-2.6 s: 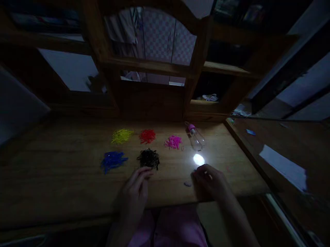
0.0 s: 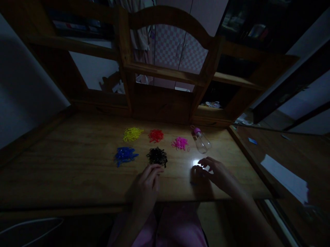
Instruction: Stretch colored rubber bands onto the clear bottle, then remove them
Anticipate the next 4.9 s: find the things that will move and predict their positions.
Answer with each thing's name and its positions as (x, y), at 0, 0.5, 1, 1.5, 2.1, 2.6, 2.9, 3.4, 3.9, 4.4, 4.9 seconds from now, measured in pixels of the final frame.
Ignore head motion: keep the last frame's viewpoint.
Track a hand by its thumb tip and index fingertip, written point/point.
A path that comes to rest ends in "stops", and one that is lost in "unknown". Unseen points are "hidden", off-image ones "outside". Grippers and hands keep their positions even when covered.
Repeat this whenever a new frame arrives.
single dark rubber band: (195, 167) (198, 170) (200, 172) (203, 175) hidden hidden hidden hidden hidden hidden hidden
right hand: (203, 170)/(198, 167) (202, 164)/(197, 161) (205, 170)/(200, 167) (191, 143)/(188, 141) (193, 149)/(187, 149) (205, 175)/(201, 175) (198, 183)/(192, 181) (201, 185)/(192, 182) (184, 166)/(177, 167) (120, 151)/(123, 149) (118, 148)/(123, 152)

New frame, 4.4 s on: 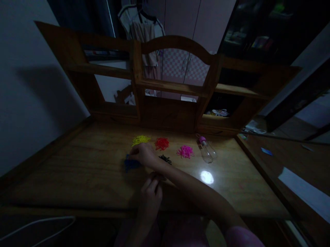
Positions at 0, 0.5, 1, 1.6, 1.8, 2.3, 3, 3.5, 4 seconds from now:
bunch of black rubber bands: (165, 160) (165, 160) (165, 160) (161, 166) (160, 168) (162, 166) stops
left hand: (158, 182)/(164, 178) (159, 181)/(163, 178) (159, 180)/(164, 179) (153, 173)/(153, 164) (150, 171)/(147, 162) (152, 179)/(149, 163) (156, 176)/(158, 162) (155, 173)/(154, 162) (155, 172)/(155, 165)

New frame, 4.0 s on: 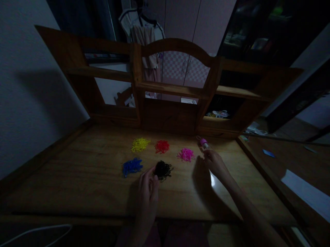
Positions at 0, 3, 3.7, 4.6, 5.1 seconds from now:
clear bulb-shaped bottle: (207, 150) (216, 152) (197, 168) (199, 159) (198, 159)
pink bottle cap: (203, 142) (206, 135) hidden (187, 155) (187, 154)
left hand: (155, 177)/(155, 169) (247, 245)/(255, 222) (187, 160)/(184, 162) (188, 160)/(190, 151) (186, 154)/(186, 152)
right hand: (204, 156)/(201, 154) (215, 150)/(213, 143) (198, 170)/(194, 166) (201, 156)/(199, 156) (200, 156)/(199, 155)

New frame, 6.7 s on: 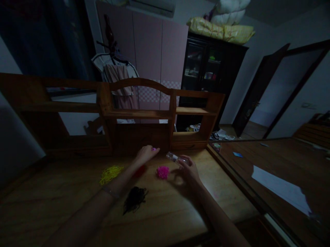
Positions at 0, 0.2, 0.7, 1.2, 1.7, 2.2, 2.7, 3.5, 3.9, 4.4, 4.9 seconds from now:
clear bulb-shaped bottle: (178, 161) (181, 160) (187, 163) (178, 165) (173, 166) (173, 165) (173, 164) (175, 164) (174, 166) (177, 162) (179, 162)
pink bottle cap: (154, 149) (158, 153) (158, 157) stops
bunch of pink rubber bands: (162, 172) (162, 172) (162, 172) (163, 172) (162, 172) (162, 171) (161, 171) (164, 169) (163, 172) (167, 165) (176, 163)
left hand: (160, 149)/(154, 155) (161, 156)/(158, 154) (165, 179)/(162, 162) (164, 179)/(162, 172) (160, 173)/(162, 169) (159, 170)/(161, 169) (157, 169)/(160, 168) (160, 168)/(165, 168) (161, 169)/(159, 170) (164, 169)/(165, 164) (159, 165)/(162, 165)
right hand: (181, 161)/(181, 157) (187, 156)/(186, 157) (189, 153)/(188, 158) (182, 153)/(180, 157) (178, 156)/(177, 159) (177, 156)/(177, 159) (177, 156)/(176, 159) (179, 156)/(177, 159) (176, 157)/(174, 161) (180, 154)/(176, 159) (182, 153)/(179, 158)

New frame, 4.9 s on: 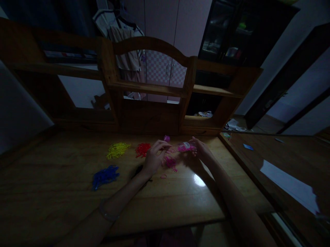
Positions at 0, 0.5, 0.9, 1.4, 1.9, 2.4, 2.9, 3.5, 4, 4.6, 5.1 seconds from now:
clear bulb-shaped bottle: (189, 147) (189, 154) (185, 155) (182, 153) (182, 150) (184, 149) (186, 144) (195, 139) (196, 140) (199, 148) (197, 156)
bunch of pink rubber bands: (186, 148) (190, 154) (185, 156) (182, 153) (183, 151) (184, 150) (187, 149) (198, 143) (200, 143) (204, 148) (202, 155)
left hand: (169, 148)/(172, 148) (174, 169)/(175, 153) (170, 162)/(173, 162) (172, 154)/(170, 154) (171, 150)/(170, 149) (169, 149)/(173, 148) (161, 150)/(168, 147) (166, 148)/(167, 142) (174, 151)/(177, 148) (178, 166)/(179, 162) (163, 166)/(168, 154)
right hand: (193, 138)/(189, 143) (194, 142)/(192, 147) (190, 143)/(189, 147) (187, 143)/(185, 147) (188, 141)/(186, 145) (189, 141)/(185, 148) (190, 140)/(186, 144) (200, 135)/(195, 141) (201, 135)/(198, 143) (202, 140)/(201, 147) (198, 148)/(203, 155)

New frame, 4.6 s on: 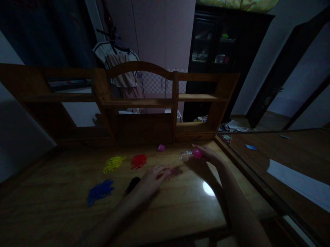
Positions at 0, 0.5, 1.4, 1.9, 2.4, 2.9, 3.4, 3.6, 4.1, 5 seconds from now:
clear bulb-shaped bottle: (192, 154) (191, 163) (182, 162) (179, 156) (179, 155) (182, 144) (175, 150) (176, 157) (183, 148) (181, 151)
bunch of pink rubber bands: (197, 154) (196, 161) (187, 162) (182, 158) (182, 158) (182, 151) (172, 155) (173, 160) (185, 151) (183, 153)
left hand: (169, 174)/(172, 170) (158, 176)/(162, 164) (170, 167)/(170, 166) (166, 157)/(168, 154) (164, 148)/(169, 147) (138, 152)/(143, 150) (157, 165)/(163, 159) (157, 171)/(166, 163) (165, 177)/(176, 171) (169, 184)/(179, 181)
right hand: (194, 146)/(195, 153) (191, 154)/(197, 161) (184, 153)/(190, 160) (182, 148)/(183, 157) (183, 146)/(181, 158) (186, 149)/(179, 145) (172, 161)/(173, 148) (175, 165)/(173, 153) (184, 156)/(182, 146) (183, 157)/(180, 148)

